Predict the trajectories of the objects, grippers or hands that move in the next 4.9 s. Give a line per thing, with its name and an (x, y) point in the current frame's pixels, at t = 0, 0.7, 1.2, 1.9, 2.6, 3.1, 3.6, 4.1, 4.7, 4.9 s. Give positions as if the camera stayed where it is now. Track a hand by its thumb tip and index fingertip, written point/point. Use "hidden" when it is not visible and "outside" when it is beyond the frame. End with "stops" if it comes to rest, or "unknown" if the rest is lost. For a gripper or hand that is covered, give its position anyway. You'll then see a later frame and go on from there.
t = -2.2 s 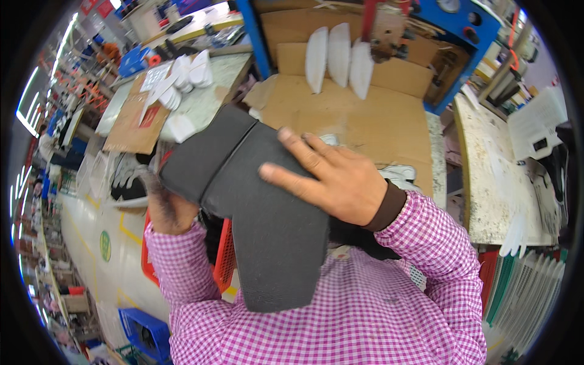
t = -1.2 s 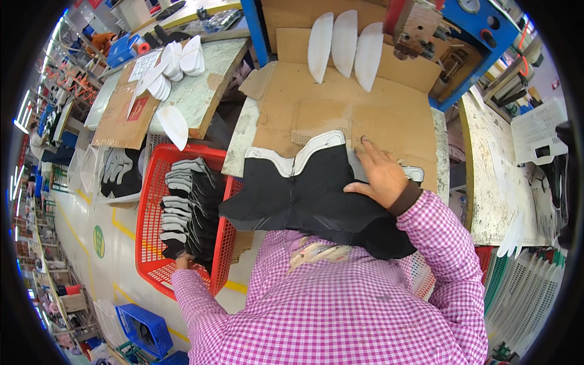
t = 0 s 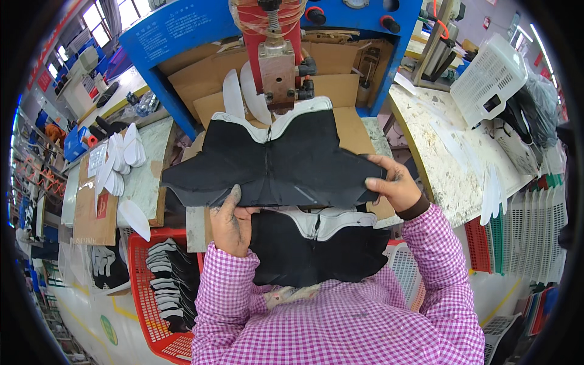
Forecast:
black shoe upper with white collar: (270, 166) (246, 153) (334, 142) (262, 155) (265, 144) (242, 139) (280, 209) (285, 216) (289, 215) (289, 215)
white curved stiffener piece: (273, 115) (273, 115) (273, 115) (273, 115) (273, 115) (273, 115) (273, 115) (282, 122) (288, 126) (295, 124)
left hand: (235, 188)/(232, 173) (166, 190)/(172, 174) (255, 139)/(255, 132) (175, 167)/(179, 159) (182, 165)/(180, 156) (160, 160)/(159, 149) (203, 203)/(217, 196) (198, 224)/(211, 226) (175, 213)/(172, 206) (174, 217)/(172, 211)
right hand: (367, 181)/(363, 156) (343, 138)/(338, 121) (421, 161)/(423, 145) (352, 158)/(351, 142) (362, 134)/(362, 117) (337, 133)/(335, 117) (388, 174)/(375, 169) (292, 135)/(296, 127) (289, 135)/(293, 129) (296, 128)/(299, 126)

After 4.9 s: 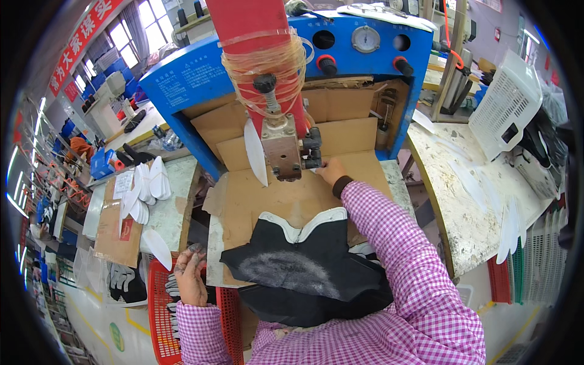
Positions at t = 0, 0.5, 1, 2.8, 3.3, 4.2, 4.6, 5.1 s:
black shoe upper with white collar: (294, 261) (294, 261) (294, 261) (288, 263) (281, 263) (270, 263) (275, 259) (266, 252)
white curved stiffener piece: (315, 168) (349, 194) (296, 251) (308, 290) (257, 288) (259, 287) (265, 284) (265, 279)
left hand: (194, 254)/(193, 248) (303, 217)/(306, 216) (262, 226)/(274, 227) (269, 269)/(270, 261) (280, 277)/(277, 273) (265, 285)/(274, 272) (286, 291)/(286, 264) (291, 276)/(286, 269)
right hand: (317, 171)/(320, 169) (395, 207)/(399, 201) (349, 300)/(349, 286) (366, 272)/(368, 269) (318, 294)/(316, 290) (315, 298)/(310, 292) (304, 294)/(299, 286) (287, 285)/(286, 277)

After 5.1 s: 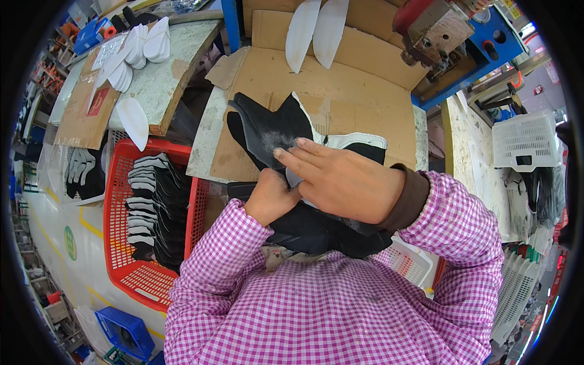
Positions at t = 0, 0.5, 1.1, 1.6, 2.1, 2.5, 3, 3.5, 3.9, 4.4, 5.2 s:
black shoe upper with white collar: (287, 144) (298, 152) (320, 164) (319, 162) (313, 161) (318, 163) (330, 129) (392, 129) (352, 140) (313, 173) (123, 247)
white curved stiffener piece: (294, 177) (305, 193) (321, 190) (315, 185) (296, 179) (304, 185) (328, 149) (404, 159) (361, 165) hidden hidden
left hand: (304, 184)/(297, 174) (297, 168)/(296, 152) (302, 174)/(297, 174) (300, 172)/(296, 163) (283, 162)/(275, 156) (291, 189)/(294, 176) (247, 132)/(220, 107) (333, 192)/(331, 167) (329, 169)/(327, 162) (319, 205)/(324, 185) (97, 285)/(82, 251)
right hand: (315, 192)/(314, 182) (323, 208)/(327, 206) (347, 227)/(349, 222) (346, 224)/(337, 205) (317, 204)/(306, 185) (312, 210)/(303, 192) (353, 234)/(340, 194) (412, 168)/(414, 153) (374, 174)/(372, 162) (329, 203)/(337, 159) (278, 196)/(238, 172)

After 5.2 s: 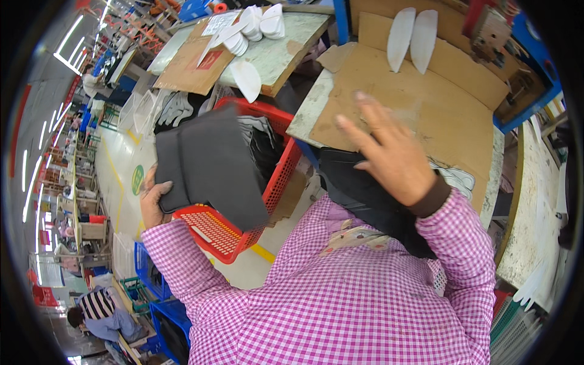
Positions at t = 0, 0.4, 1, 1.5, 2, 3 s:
black shoe upper with white collar: (210, 166) (214, 194) (229, 190) hidden hidden hidden
black shoe upper with white collar: (374, 201) (374, 201) (374, 201) (401, 172) (400, 100) (439, 119)
left hand: (165, 191)/(164, 162) (226, 206)/(223, 202) (219, 151)/(215, 143) (355, 149)/(363, 134) (370, 87)/(376, 77) (390, 79)/(390, 73)
right hand: (365, 157)/(341, 117) (405, 169)/(404, 135) (403, 204)/(421, 170) (477, 167)/(492, 139) (491, 149)/(492, 133) (513, 176)/(511, 166)

